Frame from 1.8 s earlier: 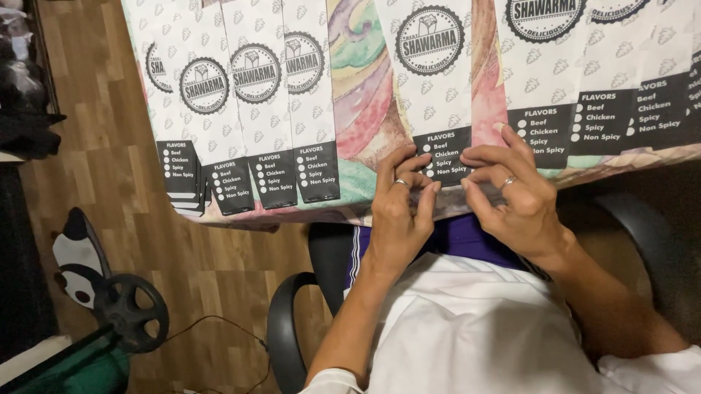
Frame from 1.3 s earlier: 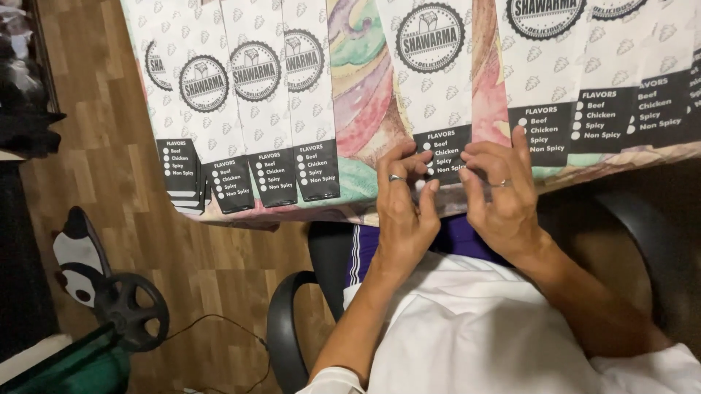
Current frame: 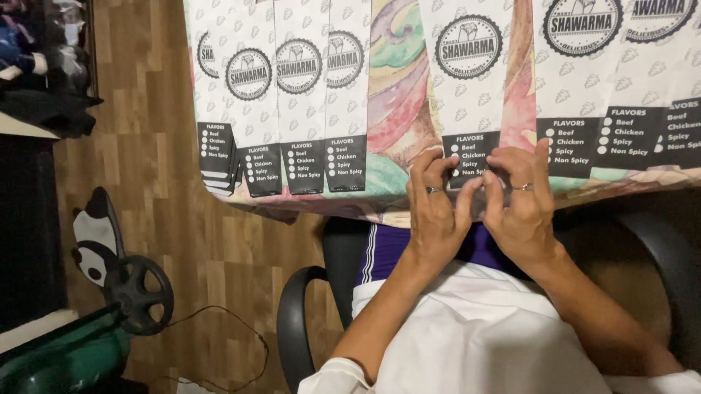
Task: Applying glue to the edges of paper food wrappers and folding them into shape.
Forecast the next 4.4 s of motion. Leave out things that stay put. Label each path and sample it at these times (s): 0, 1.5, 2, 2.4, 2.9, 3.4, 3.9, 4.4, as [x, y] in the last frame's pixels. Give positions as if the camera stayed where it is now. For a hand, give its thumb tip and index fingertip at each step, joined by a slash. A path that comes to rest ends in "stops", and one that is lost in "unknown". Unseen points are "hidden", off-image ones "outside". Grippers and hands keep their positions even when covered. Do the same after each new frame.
white and black shawarma paper wrapper: [469, 68] [494, 61] [546, 55] [537, 61] stops
white and black shawarma paper wrapper: [346, 80] [343, 77] [447, 67] [447, 63] [452, 67] [449, 71] stops
left hand: [476, 178]/[456, 162] [399, 152]/[382, 162] [499, 157]/[466, 118] [435, 192]/[433, 163] [440, 188]/[440, 187] [438, 187]/[433, 190] [440, 182]/[428, 181] [456, 180]/[431, 168]
right hand: [486, 169]/[492, 160] [524, 166]/[503, 143] [536, 164]/[533, 147] [446, 189]/[447, 172] [472, 187]/[466, 182] [465, 182]/[468, 187] [446, 176]/[466, 162] [464, 175]/[468, 168]

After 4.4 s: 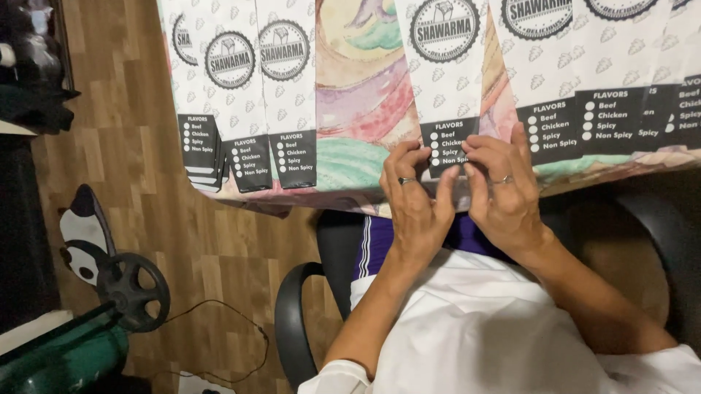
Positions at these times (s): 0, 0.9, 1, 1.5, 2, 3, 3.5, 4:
white and black shawarma paper wrapper: [446, 51] [428, 61] [428, 63] [437, 61] [513, 45] [506, 45] stops
white and black shawarma paper wrapper: [287, 73] [287, 73] [287, 73] [285, 71] [435, 45] [434, 49] stops
left hand: [456, 168]/[430, 156] [450, 166]/[428, 157] [429, 167]/[422, 159] [355, 141]/[336, 149] [512, 148]/[465, 110] [421, 180]/[426, 178] [424, 171]/[418, 178] [415, 170]/[414, 169]
right hand: [465, 162]/[468, 155] [462, 161]/[467, 150] [464, 161]/[467, 152] [483, 160]/[474, 144] [543, 148]/[536, 134] [453, 177]/[451, 174] [448, 168]/[457, 172] [449, 161]/[454, 154]

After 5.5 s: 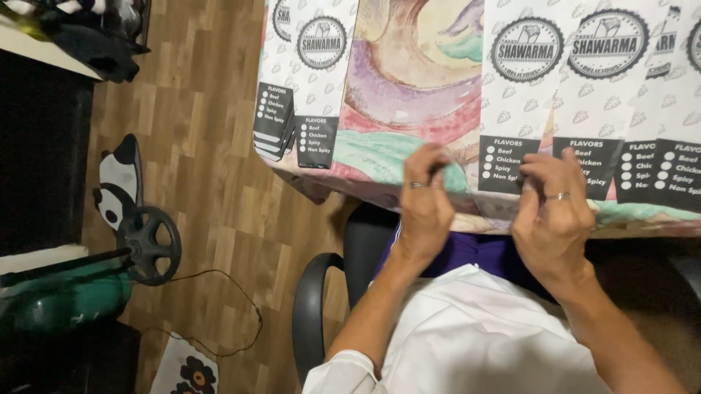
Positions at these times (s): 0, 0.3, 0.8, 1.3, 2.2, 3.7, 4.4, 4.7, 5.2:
white and black shawarma paper wrapper: [522, 71] [521, 72] [583, 74] stops
white and black shawarma paper wrapper: [321, 63] [321, 63] [321, 63] [321, 63] [324, 60] [477, 69] [489, 65] [498, 67] [497, 66]
left hand: [437, 176]/[444, 157] [349, 129]/[320, 123] [388, 122]/[350, 103] [310, 125]/[290, 104] [346, 106]/[319, 104] [432, 122]/[428, 87] [461, 188]/[465, 171] [455, 181]/[458, 177] [457, 181]/[458, 175]
right hand: [542, 179]/[525, 172] [503, 186]/[501, 166] [552, 190]/[553, 170] [552, 189]/[550, 169] [532, 189]/[533, 174] [564, 185]/[558, 178] [493, 194]/[494, 176] [490, 191]/[487, 182] [491, 185]/[494, 186]

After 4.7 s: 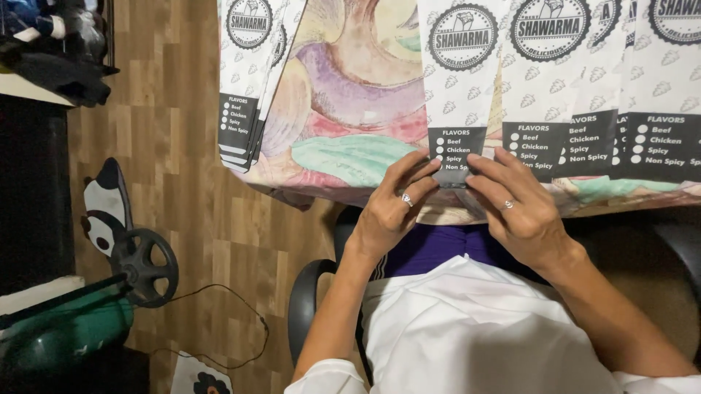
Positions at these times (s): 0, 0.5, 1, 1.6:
left hand: [432, 181]/[434, 178] [435, 181]/[435, 174] [437, 179]/[432, 184] [432, 177]/[431, 164]
right hand: [469, 187]/[465, 178] [469, 181]/[472, 181] [466, 176]/[473, 184] [466, 172]/[473, 167]

